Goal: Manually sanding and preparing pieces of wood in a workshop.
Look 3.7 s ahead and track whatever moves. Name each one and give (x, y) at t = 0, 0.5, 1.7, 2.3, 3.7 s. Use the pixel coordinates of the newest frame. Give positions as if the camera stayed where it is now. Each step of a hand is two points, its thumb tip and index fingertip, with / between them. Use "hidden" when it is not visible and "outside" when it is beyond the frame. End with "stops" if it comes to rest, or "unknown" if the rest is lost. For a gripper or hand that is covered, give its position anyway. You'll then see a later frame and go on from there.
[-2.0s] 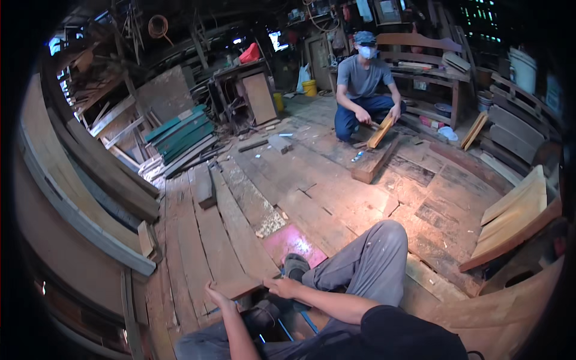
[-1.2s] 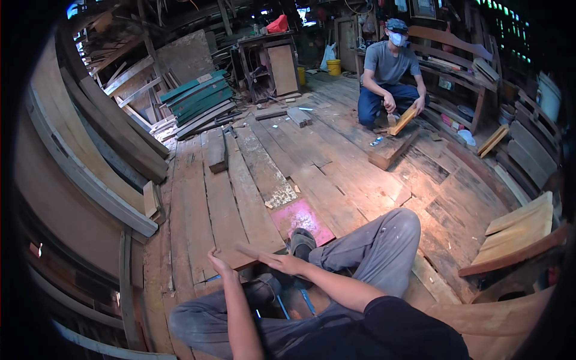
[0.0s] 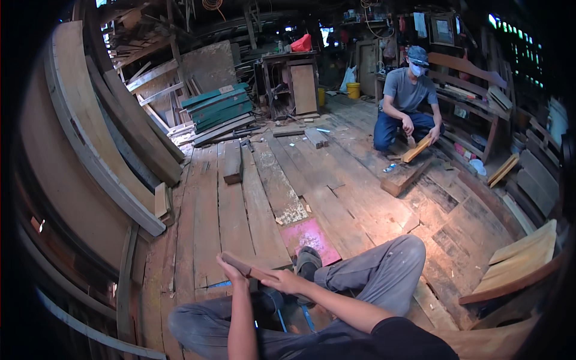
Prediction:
long wooden sanding stick: (265, 275) (292, 274) (270, 276) (298, 277) (287, 283)
right hand: (263, 282)/(258, 267) (276, 276)/(276, 263) (268, 282)/(265, 265) (288, 277)/(284, 267) (277, 282)/(272, 266)

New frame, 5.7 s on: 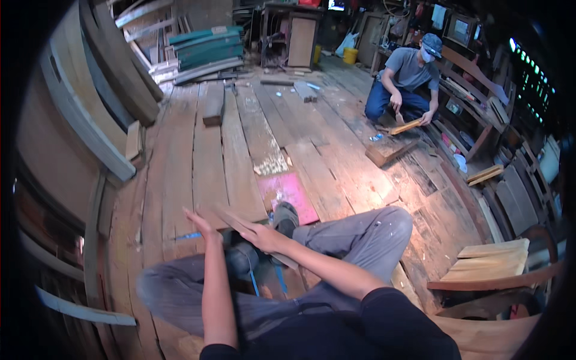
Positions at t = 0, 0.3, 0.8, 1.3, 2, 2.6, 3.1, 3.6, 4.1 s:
small flat brown wooden board: (227, 219) (234, 212) (242, 212) (238, 211) (232, 216) (228, 215) (238, 209) (235, 215) (229, 216)
long wooden sanding stick: (254, 234) (284, 234) (247, 227) (252, 230) (263, 235) (257, 235) (260, 224) (249, 233) (278, 233)
left hand: (185, 209)/(190, 208) (196, 200)/(198, 196) (197, 203)/(200, 195) (206, 204)/(212, 199) (204, 205)/(208, 200) (199, 203)/(207, 196) (215, 197)/(217, 193) (199, 202)/(208, 196) (212, 206)/(204, 199)
right hand: (249, 233)/(244, 217) (271, 230)/(271, 214) (240, 230)/(237, 214) (245, 229)/(241, 212) (254, 233)/(250, 212) (252, 238)/(249, 216) (253, 223)/(253, 209) (241, 233)/(240, 209) (265, 234)/(262, 207)

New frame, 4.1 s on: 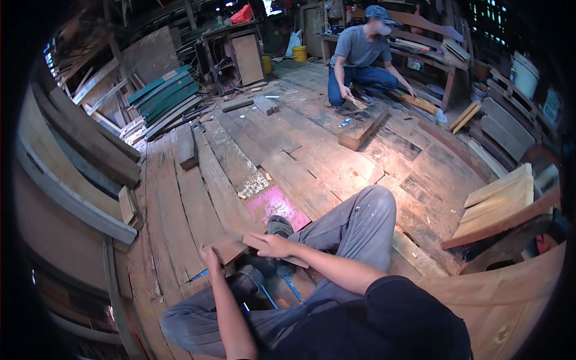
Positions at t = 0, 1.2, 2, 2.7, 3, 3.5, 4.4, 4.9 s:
small flat brown wooden board: (229, 249) (238, 241) (236, 246) (231, 243) (236, 238) (236, 236) (235, 238) (228, 241)
long wooden sanding stick: (272, 249) (283, 241) (264, 234) (260, 253) (282, 243) (275, 227) (281, 244) (260, 245)
left hand: (210, 246)/(203, 242) (209, 236)/(197, 225) (196, 237)/(201, 230) (196, 238)/(194, 232) (213, 231)/(201, 223) (213, 232)/(209, 221) (215, 231)/(213, 226) (214, 233)/(213, 229)
right hand: (260, 255)/(250, 231) (268, 239)/(268, 216) (263, 240)/(265, 227) (256, 255)/(247, 239) (267, 239)/(264, 223) (271, 225)/(271, 209) (267, 236)/(262, 223) (252, 241)/(247, 228)

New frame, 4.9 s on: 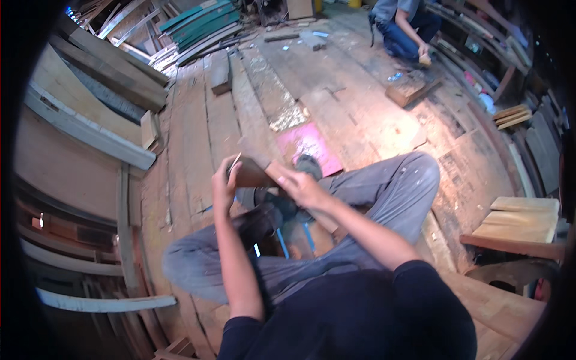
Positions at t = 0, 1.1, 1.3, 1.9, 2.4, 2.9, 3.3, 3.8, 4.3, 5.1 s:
long wooden sanding stick: (288, 184) (304, 182) (294, 179) (304, 186) (276, 179) (283, 179) (291, 181) (312, 188) (288, 187) (309, 173)
left hand: (239, 163)/(238, 158) (242, 161)/(240, 155) (242, 161)/(240, 154) (235, 163)/(232, 157) (240, 163)/(238, 156) (236, 162)/(234, 156) (240, 162)/(239, 156) (241, 159)/(239, 153) (230, 164)/(228, 158) (225, 164)/(219, 162)
right hand: (281, 178)/(277, 163) (302, 190)/(291, 160) (295, 188)/(281, 155) (299, 188)/(287, 161) (281, 190)/(267, 152) (286, 191)/(273, 158) (291, 188)/(279, 154) (303, 189)/(293, 160) (287, 192)/(275, 160) (307, 179)/(305, 148)

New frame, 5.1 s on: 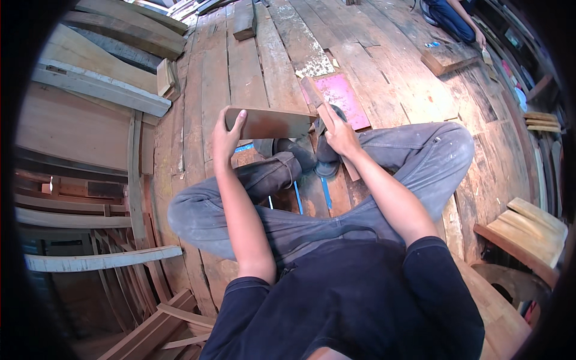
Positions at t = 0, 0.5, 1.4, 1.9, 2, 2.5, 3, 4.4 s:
long wooden sanding stick: (331, 126) (328, 122) (312, 146) (304, 140) (290, 132) (290, 133) (302, 134) (323, 138)
left hand: (240, 111)/(234, 109) (241, 111)/(232, 112) (239, 121)/(232, 109) (233, 123)/(224, 112) (233, 124)/(224, 112) (235, 125)/(227, 111) (236, 122)/(226, 109) (238, 119)/(229, 106)
right hand: (329, 133)/(329, 99) (329, 133)/(327, 100) (299, 134)/(299, 117) (298, 139)/(292, 122) (292, 139)/(285, 123) (290, 137)/(284, 116) (295, 134)/(290, 117) (314, 139)/(308, 112)

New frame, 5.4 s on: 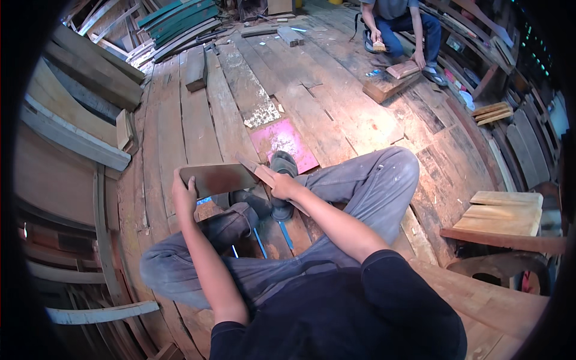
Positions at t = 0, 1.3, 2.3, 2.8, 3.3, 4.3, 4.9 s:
long wooden sanding stick: (273, 183) (275, 184) (265, 192) (255, 192) (241, 194) (232, 194) (247, 188)
right hand: (269, 191)/(258, 165) (275, 191)/(264, 165) (260, 194)/(249, 168) (250, 198)/(235, 170) (244, 206)/(227, 173) (240, 208)/(220, 175) (250, 197)/(231, 168)

